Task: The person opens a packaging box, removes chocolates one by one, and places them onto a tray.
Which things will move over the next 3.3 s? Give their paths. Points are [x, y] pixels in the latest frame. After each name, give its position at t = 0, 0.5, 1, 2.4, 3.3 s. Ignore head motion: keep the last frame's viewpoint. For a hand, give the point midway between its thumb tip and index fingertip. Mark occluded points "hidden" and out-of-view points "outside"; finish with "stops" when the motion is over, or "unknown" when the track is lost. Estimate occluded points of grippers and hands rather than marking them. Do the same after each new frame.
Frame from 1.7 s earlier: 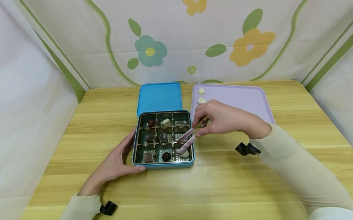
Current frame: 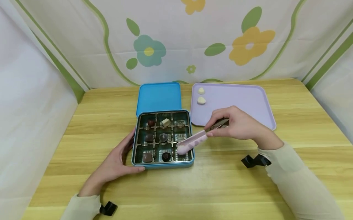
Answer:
pink-tipped tongs: [203, 134] [220, 123] [228, 115] [226, 113] [180, 113]
round white chocolate: [181, 147] hidden hidden [200, 116] hidden
right hand: [208, 134] [226, 121] [233, 115] [230, 112] [183, 113]

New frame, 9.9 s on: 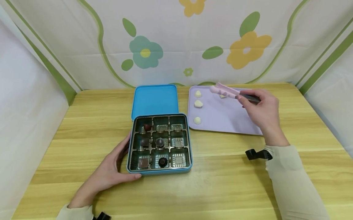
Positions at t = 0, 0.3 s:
pink-tipped tongs: [235, 95] [213, 105]
right hand: [241, 94] [219, 104]

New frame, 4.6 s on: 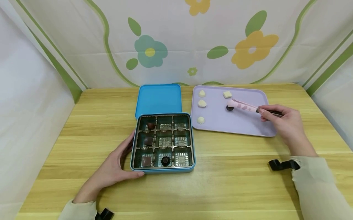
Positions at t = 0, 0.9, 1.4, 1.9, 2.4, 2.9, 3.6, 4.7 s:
pink-tipped tongs: [254, 109] [252, 108] [252, 108] [244, 108] [219, 124] [199, 135] [191, 142] [178, 147]
right hand: [261, 109] [258, 108] [259, 107] [250, 108] [226, 125] [204, 136] [195, 143] [181, 148]

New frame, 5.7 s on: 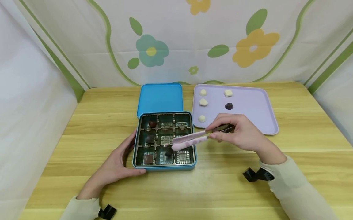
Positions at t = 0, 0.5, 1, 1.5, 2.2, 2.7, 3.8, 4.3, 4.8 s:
pink-tipped tongs: [202, 136] [195, 142] [177, 146] [190, 138] [235, 120] [257, 121] [259, 119] [250, 111] [221, 110]
round dark swirl chocolate: [169, 152] [169, 152] [164, 156] [168, 150] [207, 126] [231, 122] [231, 119] stops
right hand: [210, 135] [200, 142] [179, 147] [196, 137] [242, 120] [265, 120] [266, 119] [258, 112] [228, 109]

